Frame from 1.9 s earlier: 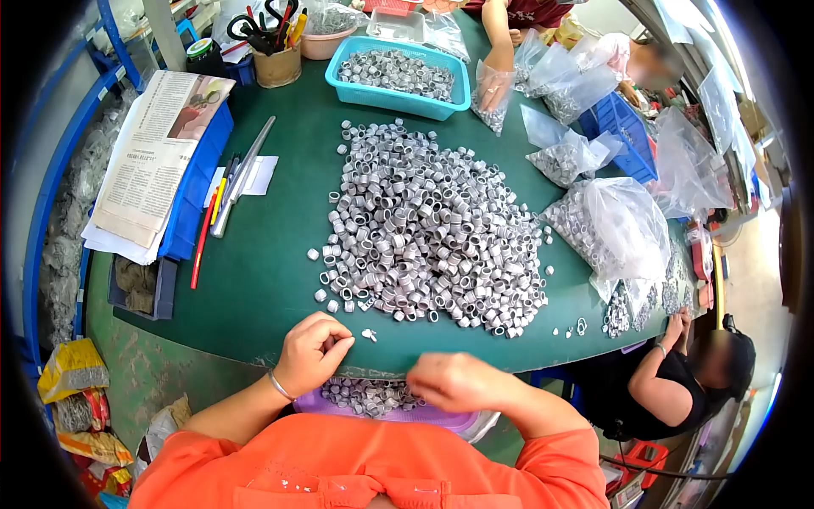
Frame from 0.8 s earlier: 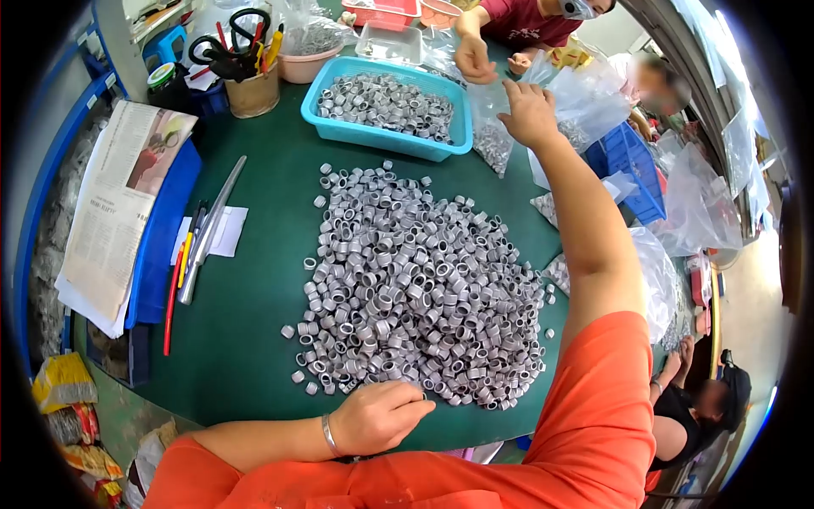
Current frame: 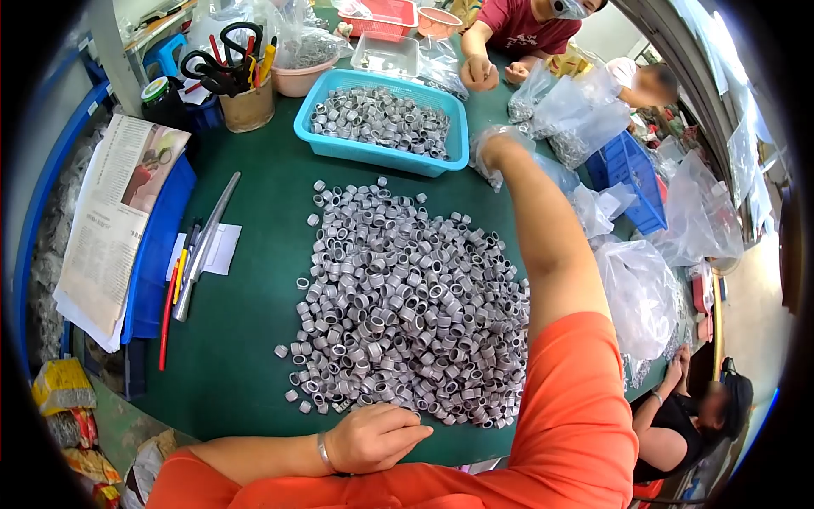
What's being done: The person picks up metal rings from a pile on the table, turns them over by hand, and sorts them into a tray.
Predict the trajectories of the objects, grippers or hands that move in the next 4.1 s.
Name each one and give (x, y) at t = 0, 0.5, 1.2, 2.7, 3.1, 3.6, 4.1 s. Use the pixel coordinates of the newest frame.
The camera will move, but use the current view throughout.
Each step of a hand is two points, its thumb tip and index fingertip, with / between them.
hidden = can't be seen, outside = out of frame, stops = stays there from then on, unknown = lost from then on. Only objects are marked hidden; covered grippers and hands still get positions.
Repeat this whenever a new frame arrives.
handful of small metal parts: hidden hidden (426, 268) (441, 258) (437, 267) (440, 295) (404, 312)
left hand: (416, 438)/(427, 430) (433, 409)/(436, 401) (398, 238)/(438, 231) (426, 261)/(436, 251) (416, 264)/(431, 262) (416, 283)/(433, 289) (378, 266)/(431, 263)
right hand: (487, 159)/(486, 151) (498, 163)/(494, 156) (491, 233)/(479, 222) (470, 275)/(471, 244) (445, 275)/(439, 256) (441, 303)/(438, 285) (423, 328)/(418, 309)

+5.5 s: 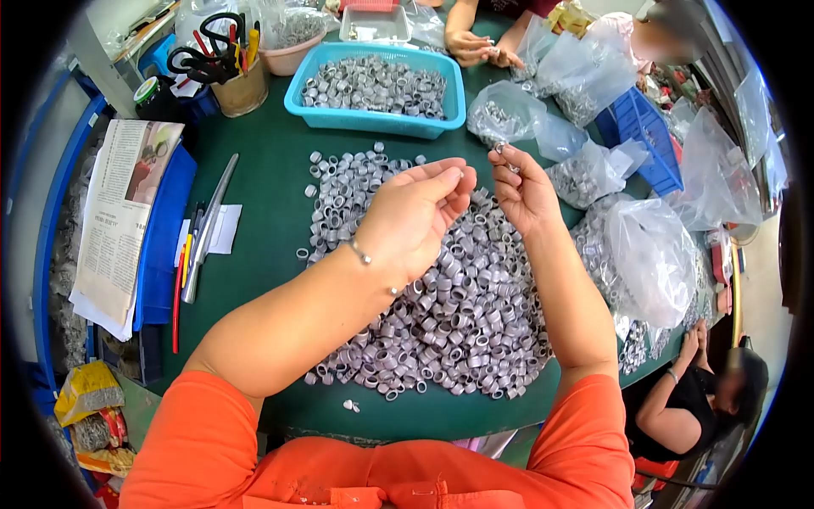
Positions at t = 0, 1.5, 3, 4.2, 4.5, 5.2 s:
handful of small metal parts: (502, 151) (496, 151) hidden hidden (528, 114) hidden
left hand: (451, 169)/(460, 162) (440, 126)/(444, 125) (448, 104)/(443, 98) (431, 130)/(426, 113) (437, 164)/(438, 138) (387, 323)/(374, 262)
right hand: (507, 150)/(500, 147) (496, 129)/(484, 124) (466, 107)/(460, 102) (529, 98)/(520, 91) (528, 92)/(521, 91) (531, 82)/(528, 77)

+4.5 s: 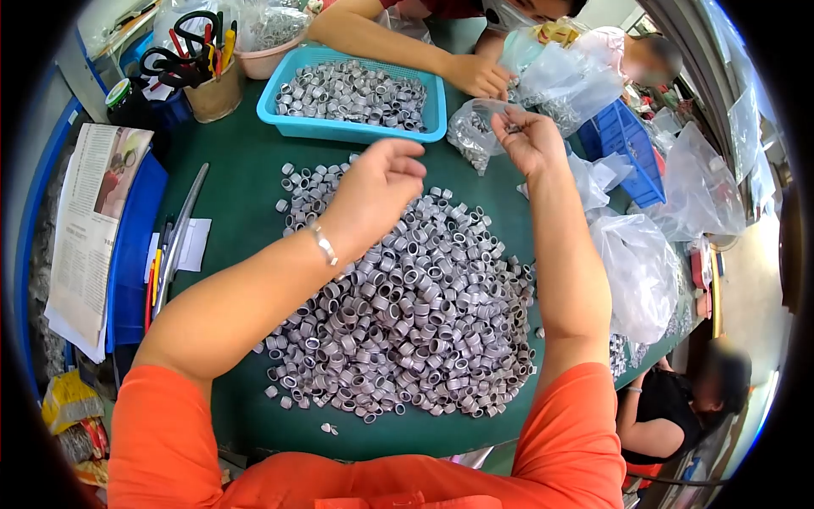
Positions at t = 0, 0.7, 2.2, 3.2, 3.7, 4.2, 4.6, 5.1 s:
handful of small metal parts: (513, 127) hidden (509, 96) (505, 95) (505, 95) (505, 95) (506, 91) (504, 86)
left hand: (416, 183)/(417, 153) (363, 349)/(348, 286) stops
right hand: (513, 105)/(506, 103) (516, 93)/(513, 88) (513, 111)/(513, 96) (511, 105)/(509, 89) (510, 109)/(512, 93) (509, 107)/(510, 93) stops

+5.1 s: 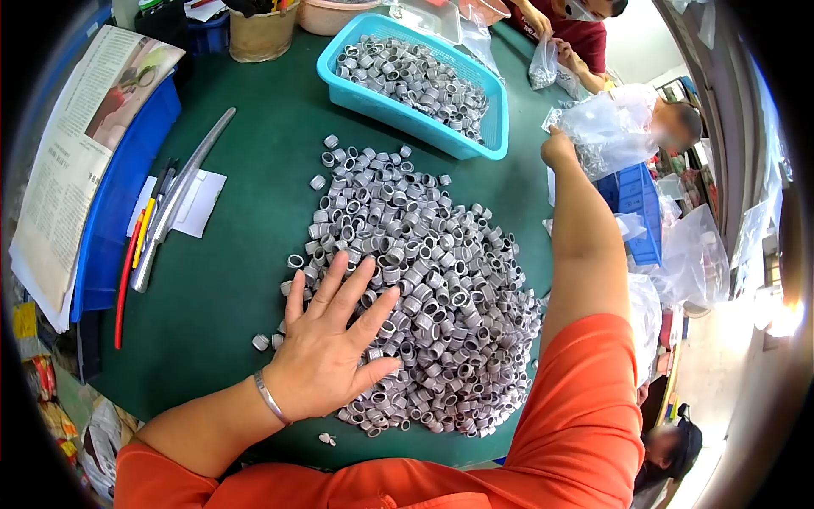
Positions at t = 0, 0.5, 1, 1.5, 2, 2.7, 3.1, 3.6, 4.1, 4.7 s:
pile of metal rings: (420, 293) (420, 293) (411, 306) (404, 316) (408, 330) (410, 333) (419, 335) (425, 324) (418, 330) (412, 336)
left hand: (392, 367)/(395, 294) (383, 355)/(392, 295) (380, 346)/(363, 274) (356, 310)/(268, 212) (352, 301)/(277, 209) (346, 288)/(264, 207) (349, 295)/(302, 216) (348, 295)/(307, 225) (344, 293)/(312, 233) (343, 296)/(330, 239)
right hand: (552, 145)/(551, 127) (544, 127)/(547, 129) (372, 150)/(361, 124) (332, 190)/(312, 192) (309, 246)/(293, 228) (314, 249)/(285, 229) (357, 241)/(322, 227) (591, 121)/(587, 105) (410, 201)/(397, 177) (374, 261)/(373, 238)

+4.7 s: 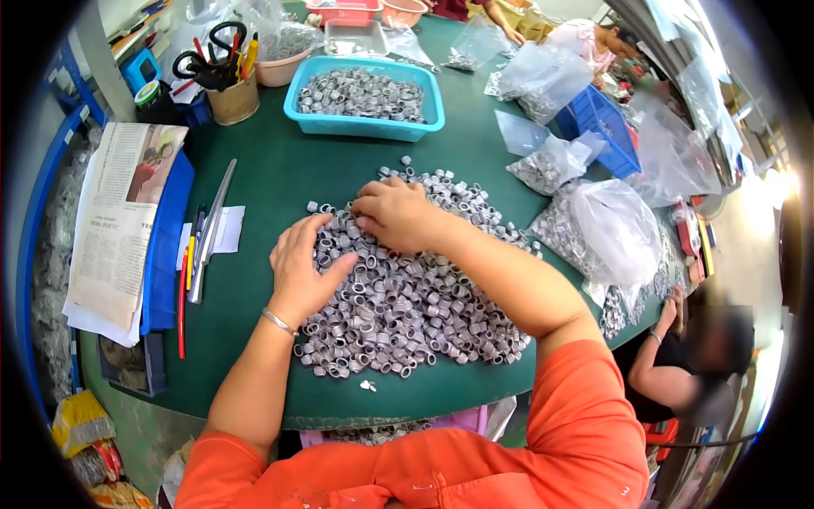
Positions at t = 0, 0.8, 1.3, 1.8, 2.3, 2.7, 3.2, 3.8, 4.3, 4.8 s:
pile of metal rings: (413, 282) (421, 285) (410, 279) (410, 279) (410, 279) (410, 279) (398, 286) (413, 300) stops
metal ring: hidden hidden hidden hidden hidden hidden hidden (444, 379) (437, 386) (428, 410)
left hand: (345, 255)/(325, 217) (387, 363)/(395, 328) (361, 400)/(367, 393) (369, 400)/(374, 395) (369, 399)/(371, 393) (367, 406)/(367, 403) (345, 399)/(324, 370) (369, 407)/(362, 396) (395, 407)/(397, 396) (419, 422)/(420, 408)
right hand: (361, 226)/(358, 213) (400, 392)/(394, 372) (384, 406)/(382, 396) (391, 403)/(387, 395) (511, 354)/(511, 351) (452, 291)/(451, 284) (398, 363)/(374, 361) (453, 391)/(456, 380) (432, 393)/(445, 378) (426, 416)/(455, 395)

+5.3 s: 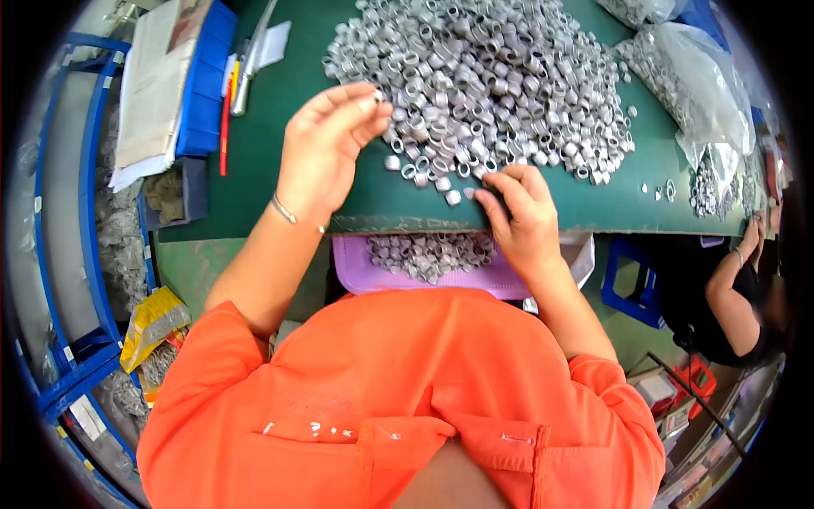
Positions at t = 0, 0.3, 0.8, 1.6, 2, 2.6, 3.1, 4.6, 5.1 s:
metal ring: (378, 97) outside hidden hidden hidden hidden hidden hidden hidden
metal ring: hidden hidden (500, 180) (476, 215) (455, 251) (476, 210) (472, 225) (459, 227) hidden
metal ring: (453, 197) (453, 197) (453, 197) (453, 197) (453, 197) (453, 197) hidden (423, 212) (428, 223)
left hand: (363, 100)/(370, 88) outside (449, 47)/(452, 31) (467, 211)/(471, 202) (439, 249)/(444, 248) (445, 218)/(451, 201) (460, 238)/(465, 215) (406, 207)/(421, 196) (425, 235)/(420, 215)
right hand: (486, 194)/(492, 180) (493, 189)/(496, 178) (500, 194)/(524, 156) (495, 222)/(502, 184) (468, 256)/(464, 251) (483, 214)/(474, 194) (483, 228)/(478, 208) (471, 226)/(463, 213) (433, 230)/(437, 214)

